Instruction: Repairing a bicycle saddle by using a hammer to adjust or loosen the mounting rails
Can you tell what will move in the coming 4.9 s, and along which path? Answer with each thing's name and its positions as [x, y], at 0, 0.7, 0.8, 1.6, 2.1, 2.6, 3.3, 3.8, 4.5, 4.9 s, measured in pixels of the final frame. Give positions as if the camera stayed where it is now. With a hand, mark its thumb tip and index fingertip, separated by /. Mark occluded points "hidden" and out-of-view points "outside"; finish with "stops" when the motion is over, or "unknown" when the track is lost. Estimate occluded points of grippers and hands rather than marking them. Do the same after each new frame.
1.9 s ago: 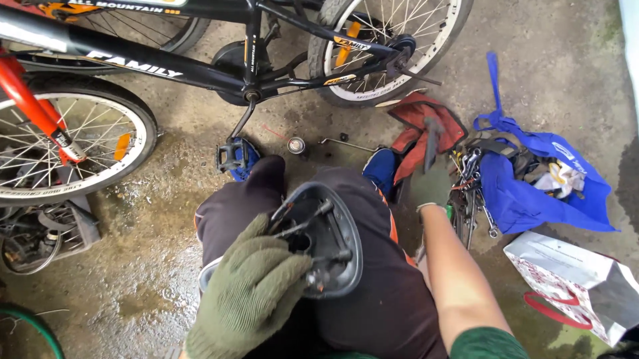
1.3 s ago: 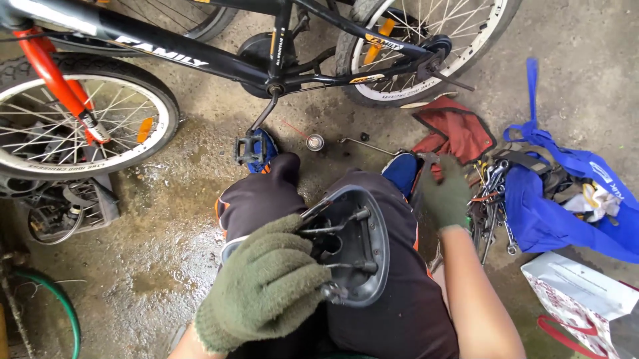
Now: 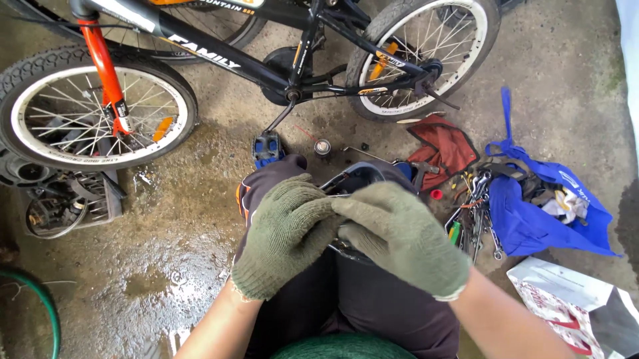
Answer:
black bicycle saddle: [354, 194] [346, 212] [344, 213] [348, 216] [352, 218] [351, 213] [349, 213] [348, 217] stops
left hand: [340, 220]/[341, 206] [310, 220]/[330, 191] [313, 220]/[332, 192] [332, 213]/[338, 190] [330, 201]/[354, 181] [333, 209]/[339, 200] [332, 206]/[340, 195] [331, 210]/[339, 190] [330, 217]/[344, 194] [315, 220]/[343, 195]
right hand: [343, 239]/[333, 204] [373, 219]/[373, 187] [369, 215]/[367, 184] [363, 211]/[353, 202] [363, 209]/[357, 198] [358, 202]/[350, 188] [366, 216]/[356, 206] [371, 224]/[353, 211] [373, 227]/[351, 211] [374, 229]/[357, 217]

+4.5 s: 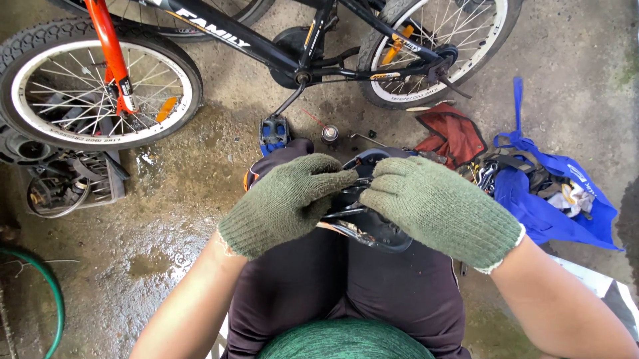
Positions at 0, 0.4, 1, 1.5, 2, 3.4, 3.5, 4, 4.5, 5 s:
left hand: [339, 201]/[353, 178] [323, 203]/[354, 178] [324, 199]/[349, 177] [322, 202]/[349, 177] [335, 204]/[353, 180] [342, 209]/[351, 189] [334, 196]/[356, 180] [337, 197]/[348, 186] [342, 199]/[349, 185] [343, 204]/[352, 190]
right hand: [383, 211]/[361, 195] [384, 214]/[367, 201] [392, 211]/[368, 195] [388, 212]/[365, 196] [386, 209]/[365, 194] [367, 190]/[360, 173] [366, 186]/[360, 171] [369, 183]/[363, 171] [376, 209]/[363, 200] [390, 212]/[363, 195]

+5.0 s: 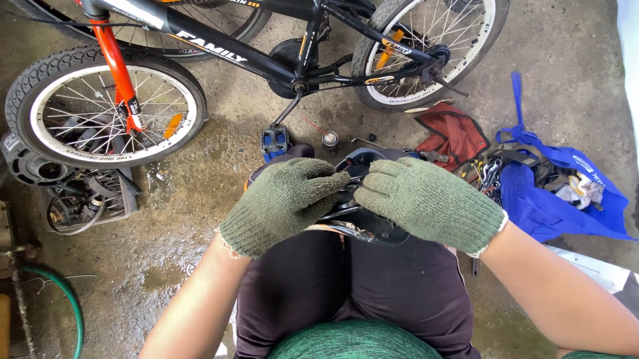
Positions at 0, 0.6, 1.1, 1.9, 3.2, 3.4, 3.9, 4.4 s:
black bicycle saddle: [351, 201] [353, 202] [359, 198] [359, 203] [359, 197] [360, 196] [357, 189] [356, 190]
right hand: [383, 207]/[355, 193] [383, 209]/[359, 194] [389, 199]/[381, 184] [361, 184]/[354, 176] [385, 191]/[377, 177] [394, 187]/[388, 169] [364, 229]/[356, 219] [365, 231]/[351, 211]

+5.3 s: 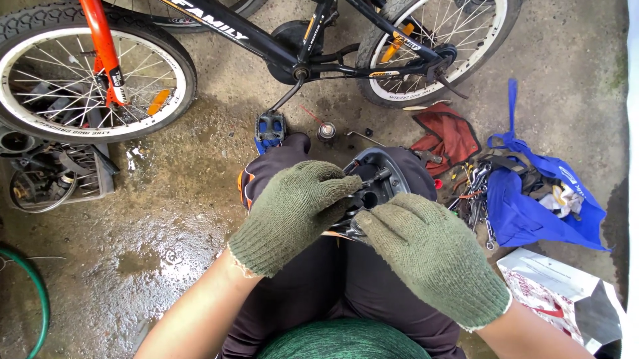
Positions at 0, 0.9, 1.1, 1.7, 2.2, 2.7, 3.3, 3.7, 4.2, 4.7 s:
round metal clamp washer: [356, 219] [362, 220] [366, 218] [389, 210] hidden hidden [360, 218] [357, 222] hidden hidden
right hand: [380, 248]/[358, 216] [382, 242]/[369, 222] [386, 236]/[371, 218] [400, 213]/[397, 195] [391, 209]/[383, 193] [387, 216]/[387, 197] [378, 231]/[366, 218] [379, 246]/[358, 221] [371, 237]/[353, 215] [371, 237]/[354, 214]

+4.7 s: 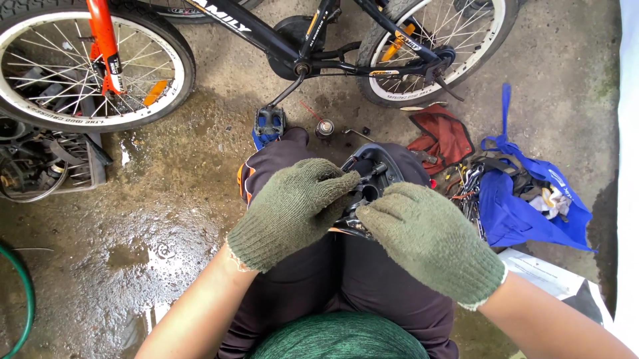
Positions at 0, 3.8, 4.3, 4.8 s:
black bicycle saddle: [365, 189] hidden hidden [396, 177]
hammer with dark handle: [423, 160] [393, 201] [405, 195] [416, 180]
right hand: [375, 234]/[359, 211] [400, 203]/[401, 202] [404, 204]/[403, 205] [428, 185]/[433, 197]

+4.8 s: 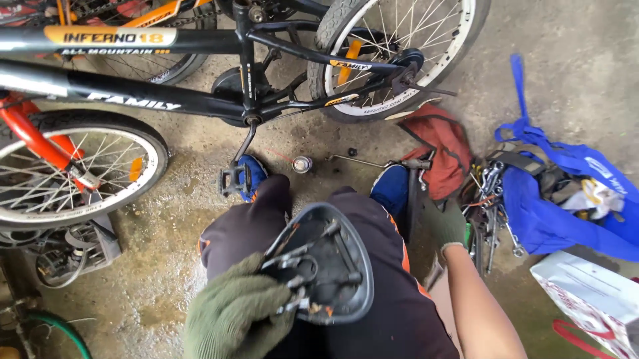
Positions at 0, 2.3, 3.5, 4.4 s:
black bicycle saddle: [315, 265] [321, 257] [286, 297] [279, 292]
hammer with dark handle: [414, 194] [441, 194] [378, 336] [383, 333]
left hand: [294, 308]/[288, 292] [295, 301]/[286, 289] [273, 322]/[270, 312] [276, 316]/[273, 306]
right hand: [427, 202]/[437, 211] [431, 198]/[437, 202] outside/[383, 335] outside/[389, 334]

